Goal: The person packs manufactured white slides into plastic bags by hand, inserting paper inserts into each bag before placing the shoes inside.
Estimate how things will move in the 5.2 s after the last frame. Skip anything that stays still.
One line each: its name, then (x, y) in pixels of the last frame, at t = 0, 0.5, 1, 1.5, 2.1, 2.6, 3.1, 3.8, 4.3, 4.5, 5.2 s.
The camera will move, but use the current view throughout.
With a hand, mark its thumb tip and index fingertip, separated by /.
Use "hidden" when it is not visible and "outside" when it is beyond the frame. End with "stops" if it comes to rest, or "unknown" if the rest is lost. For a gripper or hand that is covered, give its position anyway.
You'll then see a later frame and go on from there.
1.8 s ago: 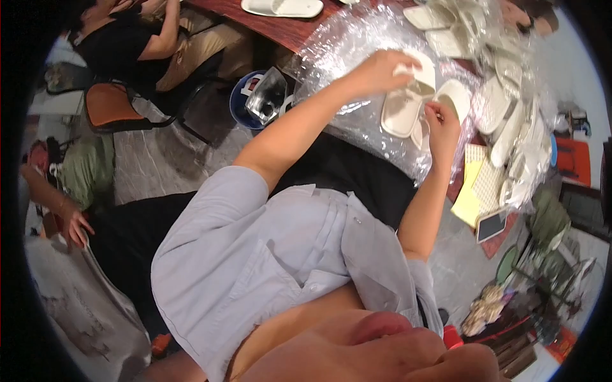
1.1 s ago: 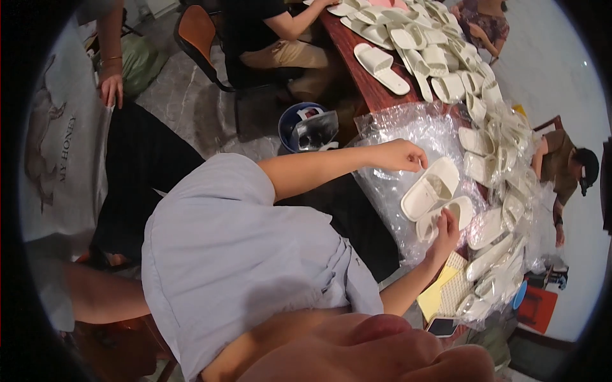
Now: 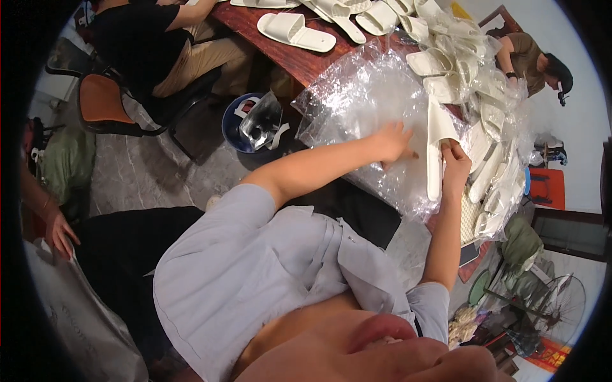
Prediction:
pair of white slides: (440, 143) outside hidden hidden hidden hidden hidden hidden hidden hidden hidden
pair of white slides: (499, 203) (499, 203) (499, 203) (499, 203) (487, 199) (531, 194) (393, 137) stops
clear plastic bag: (499, 203) (499, 203) (499, 203) (499, 203) (491, 199) (533, 194) (397, 139) (398, 139) (399, 146) stops
left hand: (398, 161)/(416, 147) (397, 180)/(419, 171) (377, 171)/(406, 164) (404, 172)/(418, 160) (400, 170)/(418, 161) (405, 171)/(422, 165) (431, 185)/(427, 165) (436, 261)/(455, 259) (379, 99)/(386, 88) (376, 101)/(382, 88) (368, 95)/(376, 81)
right hand: (446, 145)/(445, 140) outside (415, 143)/(417, 124) (423, 165)/(427, 154) (488, 201)/(497, 195) (550, 209)/(549, 202) (432, 114)/(423, 116) (458, 153)/(455, 145) (431, 177)/(442, 181) (440, 177)/(447, 170) (432, 193)/(436, 191)

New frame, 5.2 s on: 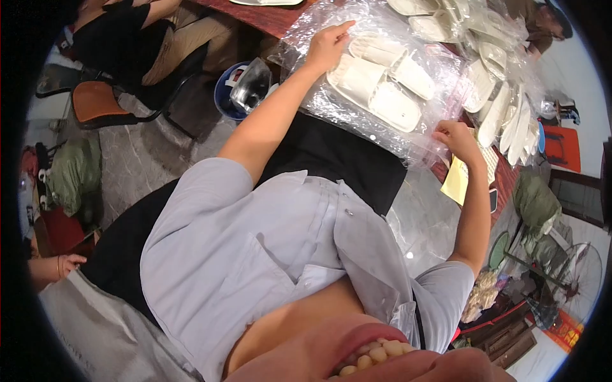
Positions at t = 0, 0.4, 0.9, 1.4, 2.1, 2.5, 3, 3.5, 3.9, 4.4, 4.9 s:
pair of white slides: (381, 80) (380, 76) (380, 77) (380, 76) (423, 98) (472, 125) (288, 113) (405, 65) (402, 66) (395, 65) (400, 70)
clear plastic bag: (386, 84) (386, 81) (379, 79) (378, 82) (394, 93) (375, 90) (369, 78) stops
left hand: (349, 40)/(355, 24) (344, 35)/(348, 23) (343, 35)/(350, 29) (356, 44)/(359, 28) (419, 88)/(432, 62) (392, 103)/(403, 72) (401, 106)/(408, 76) (390, 105)/(393, 63) (365, 102)/(364, 77) (335, 99)/(348, 76) (375, 61)/(379, 43)
right hand: (436, 136)/(440, 134) (437, 111)/(448, 101) (433, 117)/(423, 109) (378, 84)/(378, 82) (426, 104)/(422, 99) (476, 128)/(474, 126) (337, 99)/(325, 78) (411, 66)/(412, 62) (404, 69)/(400, 58) (391, 75)/(390, 67) (372, 88)/(375, 86)

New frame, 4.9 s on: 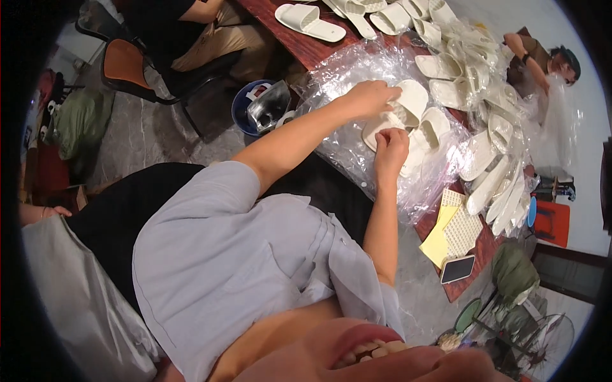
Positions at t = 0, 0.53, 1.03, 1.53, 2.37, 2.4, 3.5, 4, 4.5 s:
right hand: (381, 137)/(384, 136) (381, 133)/(384, 133) (380, 134)/(386, 133) (386, 136)/(389, 136) (387, 132)/(391, 132) (387, 132)/(391, 131) (387, 132)/(391, 129) (428, 163)/(435, 156) (424, 172)/(435, 167)

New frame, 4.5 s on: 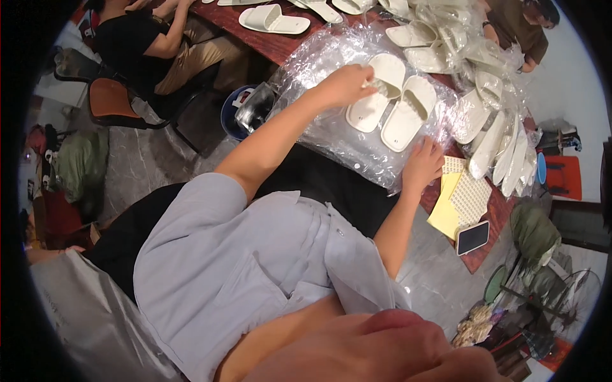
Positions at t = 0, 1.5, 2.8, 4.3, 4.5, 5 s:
pair of white slides: (392, 102) outside hidden hidden hidden hidden
pair of white slides: (511, 158) (511, 158) (514, 157) (346, 119) (342, 114) (344, 119)
clear plastic bag: (511, 158) (511, 158) (514, 157) (340, 115) (346, 108) (345, 109)
left hand: (373, 93)/(370, 81) outside (409, 151)/(422, 137) (419, 151)/(432, 139) (417, 155)/(430, 145) (417, 147)/(426, 131)
right hand: (418, 146)/(428, 139) (406, 150)/(418, 140) (499, 175)/(514, 167) (337, 56)/(314, 35) (400, 65)/(393, 53) (399, 117)/(393, 102)

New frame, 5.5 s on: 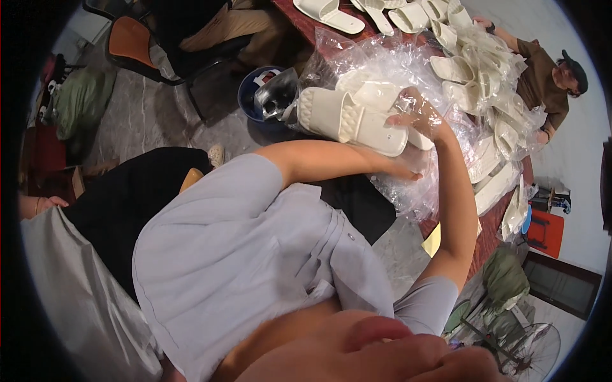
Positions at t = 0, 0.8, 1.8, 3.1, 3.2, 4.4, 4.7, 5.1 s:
pair of white slides: (363, 117) (406, 115) (418, 127) (420, 128) (419, 126) (517, 173) (497, 109) (356, 57)
clear plastic bag: (375, 113) (399, 116) (414, 128) (410, 127) (411, 125) (404, 139) (401, 130) (395, 139)
left hand: (420, 177)/(425, 169) (426, 184)/(427, 175) (409, 92)/(416, 74) (416, 100)/(421, 82) (416, 99)/(422, 84) (405, 157)/(429, 135) (405, 150)/(427, 134) (392, 142)/(409, 122)
right hand: (392, 119)/(399, 98) (434, 133)/(431, 122) (419, 144)/(426, 131) (416, 141)/(416, 130) (420, 137)/(421, 129) (519, 187)/(525, 183) (512, 130)/(523, 115) (382, 64)/(394, 51)

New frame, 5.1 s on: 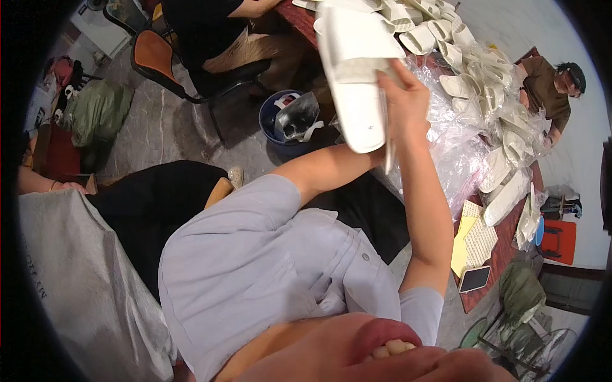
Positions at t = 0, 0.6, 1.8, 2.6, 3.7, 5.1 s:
pair of white slides: (361, 72) (436, 134) (427, 139) (424, 144) (427, 130) (425, 145)
left hand: (402, 153)/(415, 132) (415, 120)/(416, 110) (413, 115)/(417, 113) (422, 167)/(437, 161) (427, 172)/(438, 164) (420, 171)/(437, 165)
right hand: (386, 75)/(394, 63) (423, 151)/(427, 130) (440, 153)/(438, 145) (423, 184)/(427, 184) (428, 185)/(433, 186) (424, 189)/(431, 186)

